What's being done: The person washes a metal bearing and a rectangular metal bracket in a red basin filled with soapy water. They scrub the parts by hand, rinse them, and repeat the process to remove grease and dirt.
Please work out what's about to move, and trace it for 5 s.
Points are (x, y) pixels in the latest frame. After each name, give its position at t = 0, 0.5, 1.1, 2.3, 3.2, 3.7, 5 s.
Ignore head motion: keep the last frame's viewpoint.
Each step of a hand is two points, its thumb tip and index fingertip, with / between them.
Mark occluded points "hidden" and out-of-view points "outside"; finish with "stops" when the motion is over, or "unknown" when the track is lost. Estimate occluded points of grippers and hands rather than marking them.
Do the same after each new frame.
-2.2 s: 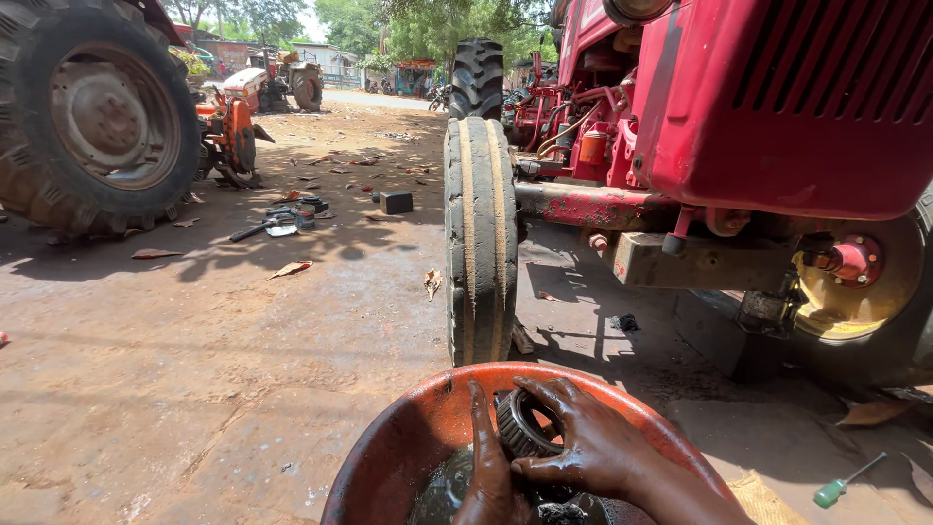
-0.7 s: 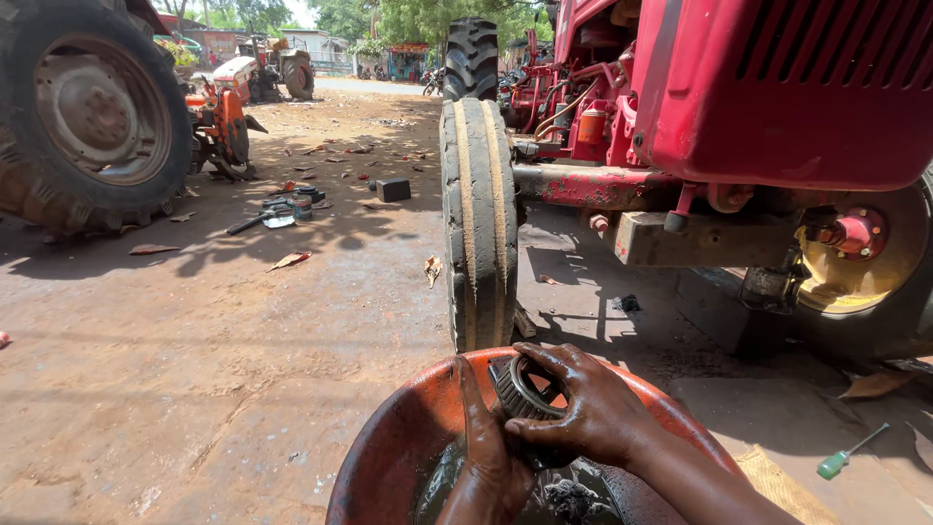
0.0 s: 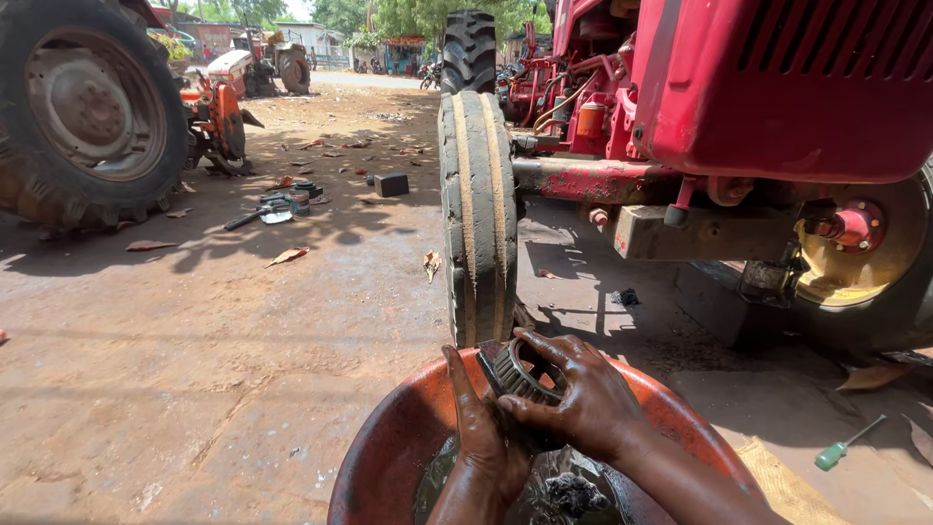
tapered metal roller bearing: (528, 375) (513, 384) (585, 356) (593, 316) (554, 369) (548, 379) (531, 379)
dark rectangular metal bracket with holes: (509, 391) (490, 395) (499, 421) (524, 432) (501, 393) (517, 428) (506, 429)
left hand: (446, 353)/(533, 353) (436, 364)/(511, 356) (470, 352)/(522, 357) (456, 375)/(530, 379) (524, 364)/(524, 370) (441, 365)/(536, 363) (440, 365)/(529, 376)
right hand: (515, 414)/(528, 333) (496, 414)/(508, 334) (625, 301)/(550, 328) (613, 300)/(595, 273) (554, 356)/(565, 330) (552, 353)/(552, 346) (538, 358)/(545, 343)

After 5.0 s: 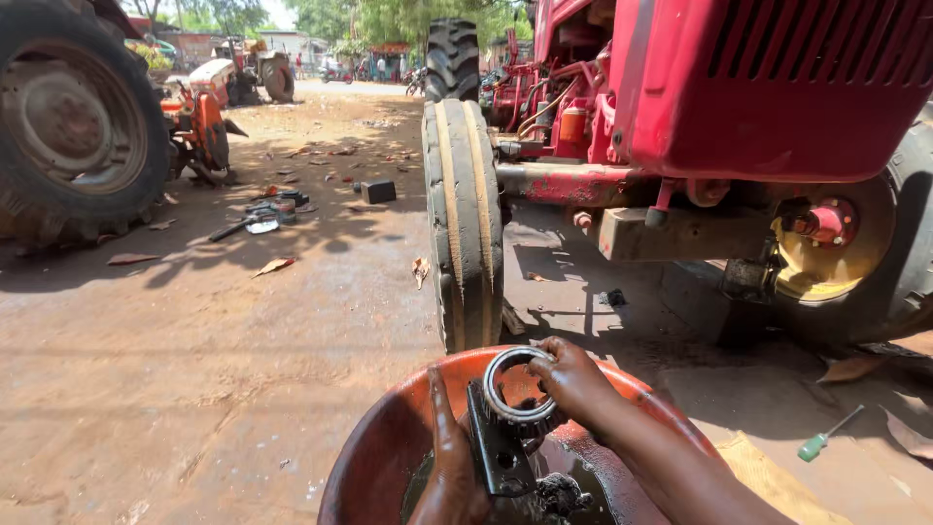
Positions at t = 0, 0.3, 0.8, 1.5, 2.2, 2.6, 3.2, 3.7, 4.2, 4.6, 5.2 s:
tapered metal roller bearing: (523, 389) (553, 369) (559, 395) (533, 359) (564, 319) (524, 405) (600, 303) (552, 355) (533, 403) (541, 413) (572, 364)
dark rectangular metal bracket with holes: (500, 440) (502, 427) (497, 436) (493, 414) (500, 442) (528, 477) (509, 448) (500, 442) (505, 455) (516, 460) (504, 434)
left hand: (433, 378)/(522, 387) (425, 371)/(515, 373) (468, 364)/(504, 379) (500, 373)/(490, 365) (453, 381)/(483, 388) (451, 387)/(516, 395) (433, 384)/(498, 392) (429, 371)/(506, 379) (440, 371)/(509, 390) (450, 373)/(517, 393) (478, 375)/(511, 401)
right hand: (530, 369)/(537, 354) (528, 353)/(515, 341) (550, 368)/(539, 362) (537, 364)/(542, 373) (569, 306)/(561, 274) (528, 380)/(528, 367) (590, 306)/(542, 303) (550, 336)/(531, 345) (528, 368)/(527, 349) (542, 371)/(534, 359) (552, 367)/(526, 406)

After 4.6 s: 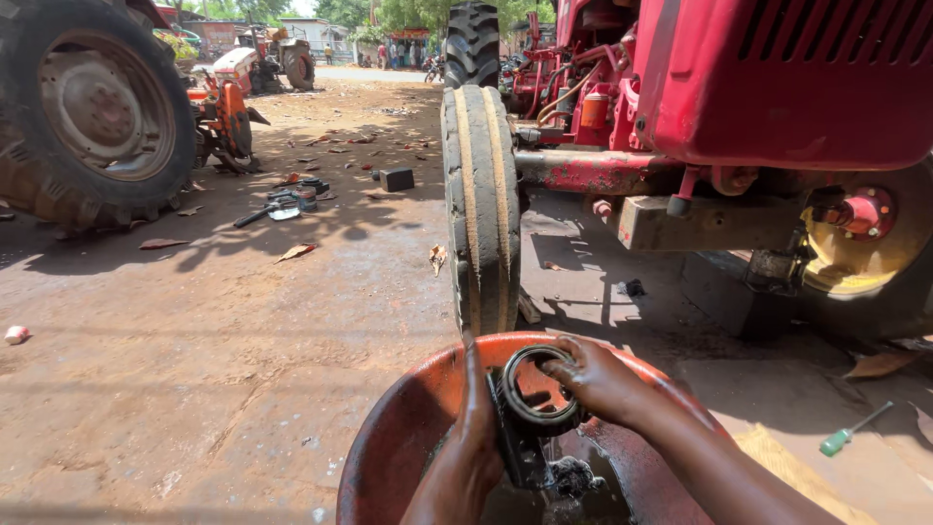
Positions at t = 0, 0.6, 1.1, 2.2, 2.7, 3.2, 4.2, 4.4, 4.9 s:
tapered metal roller bearing: (544, 389) (575, 341) (580, 383) (535, 386) (548, 345) (530, 404) (583, 322) (536, 385) (542, 349)
dark rectangular metal bracket with holes: (518, 435) (506, 410) (497, 401) (523, 450) (522, 444) (544, 465) (515, 430) (517, 445) (503, 436)
left hand: (453, 349)/(520, 370) (481, 352)/(515, 378) (491, 349)/(503, 368) (525, 367)/(530, 365) (474, 365)/(511, 389) (468, 367)/(533, 379) (442, 355)/(506, 374) (451, 349)/(531, 371) (437, 356)/(502, 381)
right hand: (545, 348)/(538, 337) (555, 344)/(529, 382) (530, 360)/(527, 391) (542, 365)/(543, 339) (561, 331)/(573, 334) (544, 384)/(541, 392) (581, 315)/(550, 306) (536, 357)/(542, 337) (552, 328)/(534, 318)

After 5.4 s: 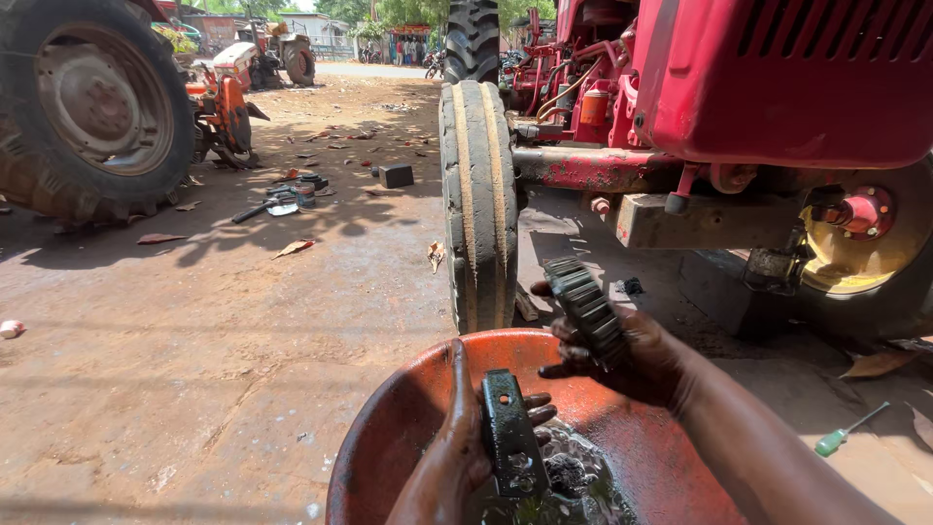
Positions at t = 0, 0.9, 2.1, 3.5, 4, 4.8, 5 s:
tapered metal roller bearing: (586, 314) (562, 372) (590, 403) (489, 427) (496, 423) (511, 416) (503, 410)
small dark scrubbing rag: (563, 474) (563, 474) (563, 474) (567, 443) (496, 380) (562, 404) hidden
left hand: (447, 355)/(508, 380) (489, 351)/(536, 379) (126, 518)/outside (476, 401)/(478, 414) (493, 418)/(489, 410) (514, 403)/(505, 406) (504, 356)/(512, 397)
right hand: (579, 311)/(545, 307) (567, 368)/(540, 380) (588, 385)/(601, 392) (577, 478)/(559, 437) (503, 402)/(491, 372) (551, 423)/(542, 393) (524, 450)/(528, 367)

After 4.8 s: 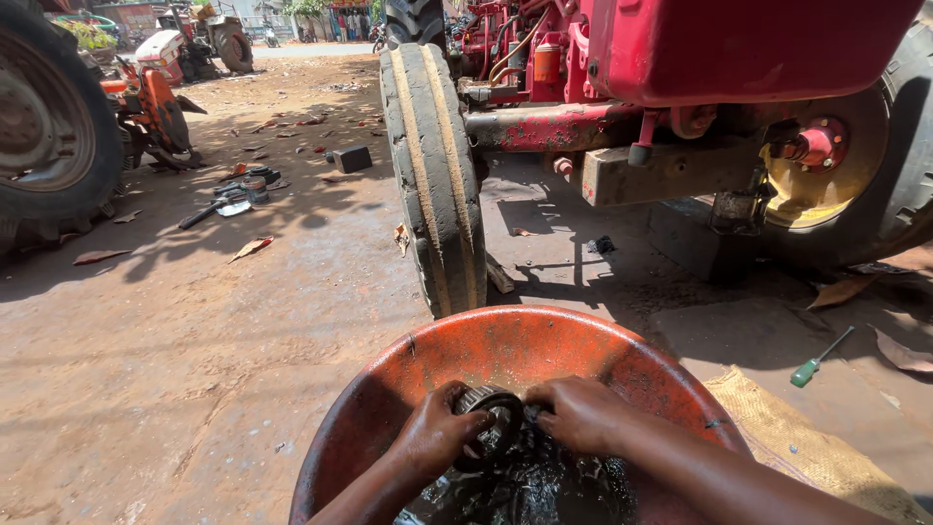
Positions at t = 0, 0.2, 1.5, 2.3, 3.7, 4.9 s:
tapered metal roller bearing: (488, 424) (479, 419) (476, 462) (481, 439) (483, 434) (485, 455)
left hand: (490, 411)/(481, 413) (473, 363)/(488, 402) (458, 368)/(483, 378) (456, 351)/(494, 404) (459, 350)/(495, 400) (459, 365)/(501, 415)
right hand: (531, 426)/(519, 394) (505, 461)/(501, 369) (485, 437)/(499, 390) (480, 487)/(482, 383) (486, 478)/(486, 388) (488, 432)/(502, 358)

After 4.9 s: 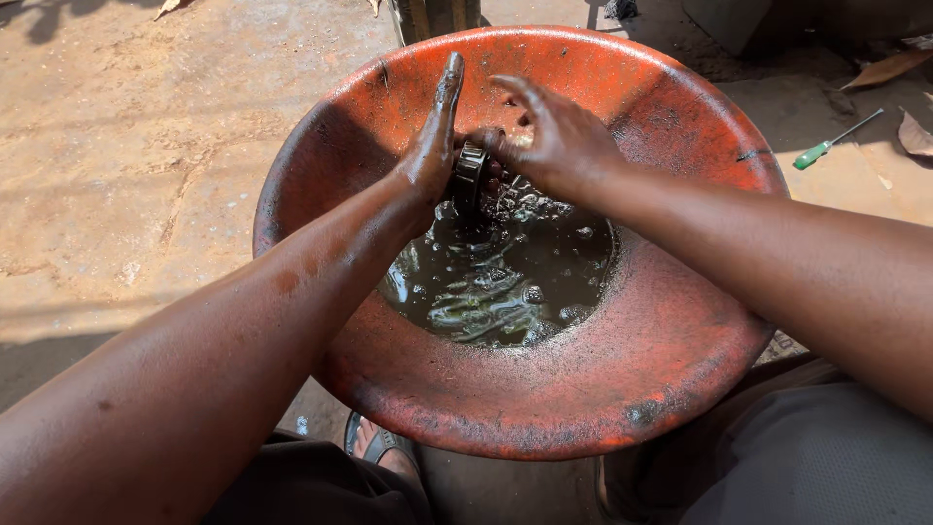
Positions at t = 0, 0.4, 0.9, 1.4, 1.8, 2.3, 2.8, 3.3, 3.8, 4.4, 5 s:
tapered metal roller bearing: (472, 184) (482, 176) (462, 174) (470, 158) (461, 165) (464, 147) (466, 165) (465, 163) (465, 162) (471, 165) (465, 156)
left hand: (443, 71)/(492, 149) (438, 70)/(486, 135) (420, 70)/(470, 129) (425, 64)/(484, 136) (418, 60)/(477, 138) (417, 52)/(473, 129) (434, 57)/(485, 129) (426, 54)/(483, 128) (427, 58)/(479, 132) (427, 57)/(477, 143) (422, 59)/(474, 137)
right hand: (476, 164)/(496, 89) (480, 116)/(500, 95) (456, 151)/(484, 96) (476, 169)/(491, 88) (466, 142)/(483, 89) (462, 191)/(468, 95) (470, 205)/(465, 99) (462, 205)/(462, 88) (465, 214)/(461, 104) (473, 137)/(505, 94) (466, 175)/(480, 85)

